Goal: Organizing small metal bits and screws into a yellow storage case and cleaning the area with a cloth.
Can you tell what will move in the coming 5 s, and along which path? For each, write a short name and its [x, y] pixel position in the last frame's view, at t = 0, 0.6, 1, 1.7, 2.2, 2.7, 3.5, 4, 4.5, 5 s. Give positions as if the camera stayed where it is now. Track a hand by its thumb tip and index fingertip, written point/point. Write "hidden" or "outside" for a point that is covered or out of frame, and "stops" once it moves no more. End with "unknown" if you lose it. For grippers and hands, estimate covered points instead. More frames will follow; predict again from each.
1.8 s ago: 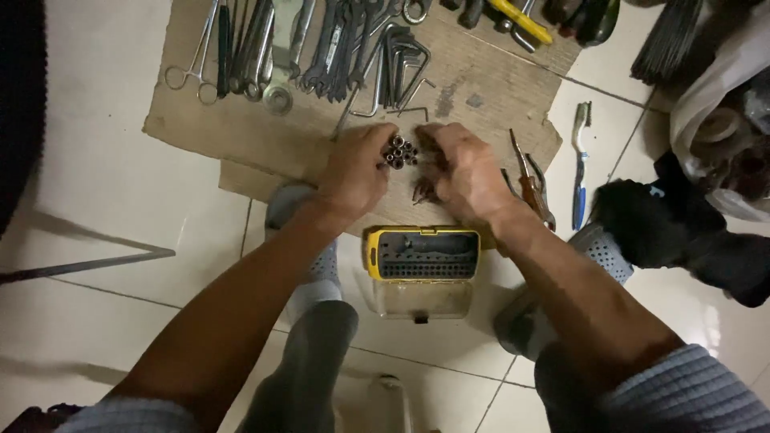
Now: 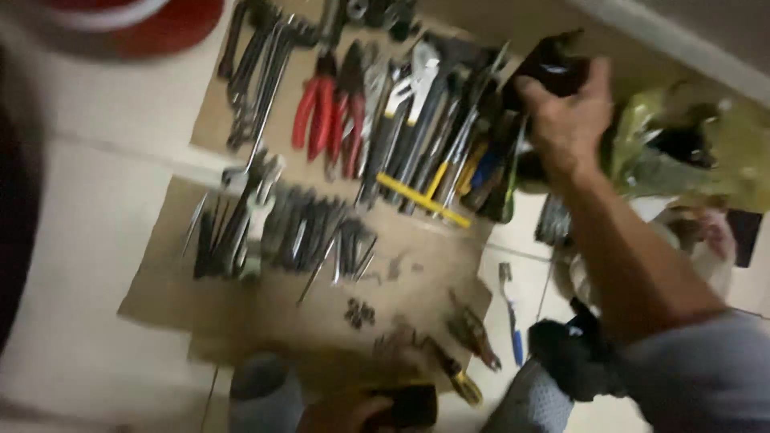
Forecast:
dark brown oil bottle with nozzle: [553, 72] [440, 354] [423, 347] [392, 341] [385, 345] stops
left hand: outside/[396, 415] outside outside/[351, 430] outside/[341, 416] stops
right hand: [520, 80]/[561, 72] [435, 384]/[441, 330] [428, 374]/[429, 323] [396, 360]/[395, 324] [392, 356]/[390, 327] [392, 354]/[389, 328] [395, 356]/[390, 330] [391, 355]/[390, 334] [388, 359]/[387, 332] [392, 359]/[389, 326]

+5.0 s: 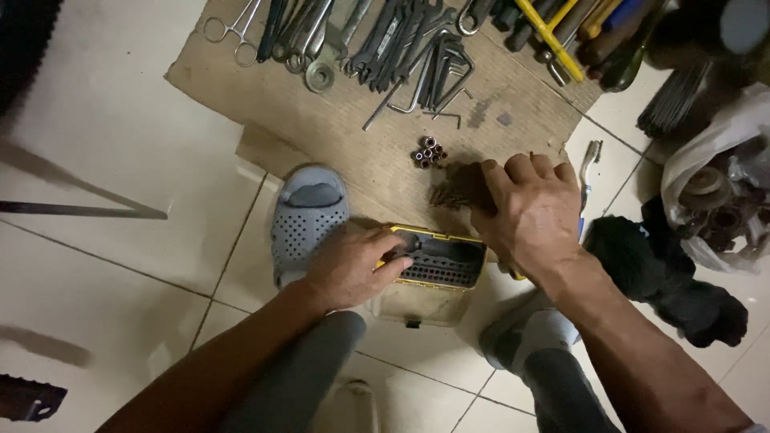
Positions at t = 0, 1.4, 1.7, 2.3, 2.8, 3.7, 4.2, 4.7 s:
dark brown oil bottle with nozzle: [474, 186] [477, 187] [469, 180] [465, 177] [466, 178] [470, 168] stops
right hand: [476, 203]/[487, 164] [483, 209]/[492, 167] [471, 204]/[482, 158] [469, 203]/[476, 158] [468, 200]/[479, 156] [473, 191]/[483, 149] [477, 186]/[487, 150] [473, 191]/[483, 147]

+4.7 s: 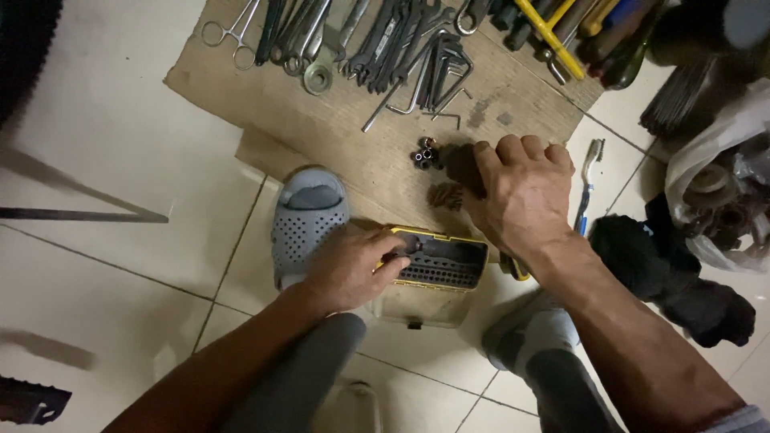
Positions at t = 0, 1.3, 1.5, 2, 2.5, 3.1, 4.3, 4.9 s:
dark brown oil bottle with nozzle: [468, 168] [483, 180] [483, 178] [486, 178] [500, 186] [488, 184] [487, 197] [489, 197]
right hand: [472, 191]/[482, 147] [478, 201]/[490, 158] [478, 202]/[490, 155] [480, 202]/[493, 157] [499, 214]/[509, 167] [486, 209]/[497, 163] [485, 221]/[493, 174] [496, 226]/[497, 179]

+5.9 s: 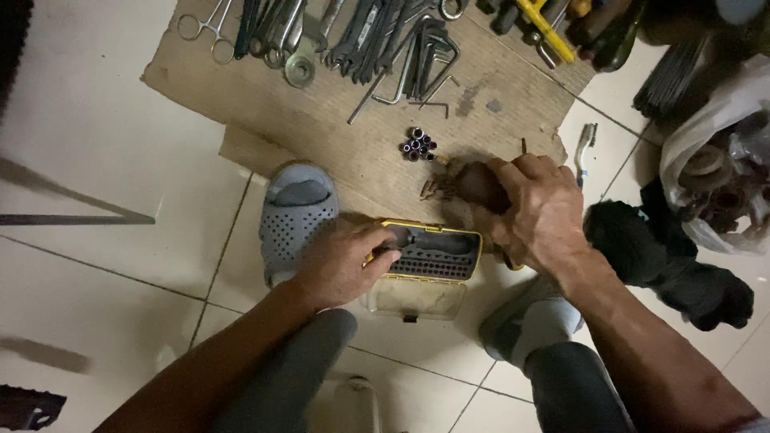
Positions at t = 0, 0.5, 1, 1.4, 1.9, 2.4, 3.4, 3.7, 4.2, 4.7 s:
dark brown oil bottle with nozzle: [481, 186] [479, 189] [462, 185] [456, 182] [461, 185] [474, 176] [451, 177] [451, 176] [502, 169] [507, 190]
right hand: [486, 218]/[488, 161] [482, 223]/[484, 163] [461, 213]/[468, 164] [461, 213]/[464, 158] [460, 211]/[471, 169] [468, 201]/[481, 153] [456, 202]/[459, 152] [463, 213]/[457, 149] [493, 194]/[507, 148] [497, 214]/[508, 169]

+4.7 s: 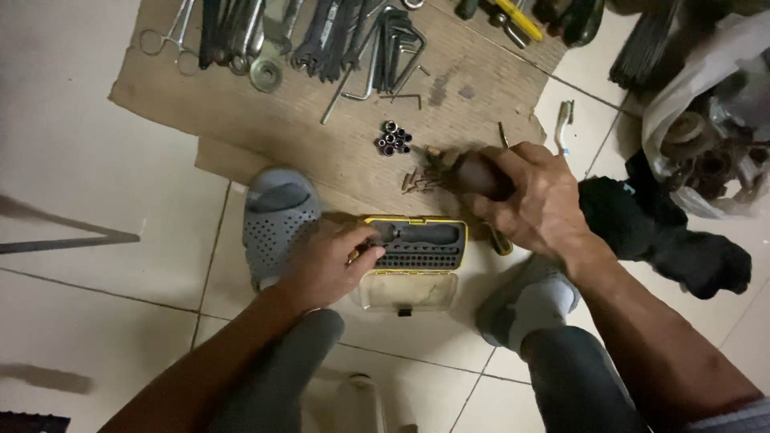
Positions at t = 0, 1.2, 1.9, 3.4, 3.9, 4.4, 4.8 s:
dark brown oil bottle with nozzle: [484, 176] [507, 210] [490, 203] [482, 208] [506, 199] [498, 209] [483, 210]
left hand: [379, 252]/[377, 235] [424, 194]/[420, 179] [411, 220]/[404, 206] [392, 228]/[389, 213] stops
right hand: [477, 201]/[484, 155] [498, 236]/[510, 188] [488, 229]/[498, 178] [482, 235]/[489, 189] [504, 226]/[518, 178] [492, 233]/[502, 188] [486, 238]/[489, 191]

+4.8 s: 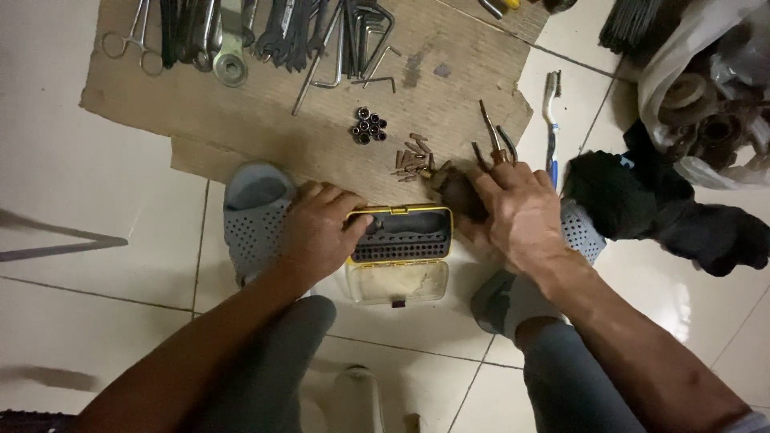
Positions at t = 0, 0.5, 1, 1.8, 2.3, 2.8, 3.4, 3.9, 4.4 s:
dark brown oil bottle with nozzle: [463, 194] [450, 192] [449, 184] [454, 172] [465, 175] [461, 163] [482, 171] [485, 199] [482, 204]
right hand: [469, 222]/[468, 173] [449, 225]/[454, 177] [449, 215]/[459, 174] [460, 209]/[461, 160] [465, 205]/[471, 152] [465, 194]/[472, 147] [479, 199]/[491, 152] [478, 213]/[486, 174] [477, 230]/[486, 186]

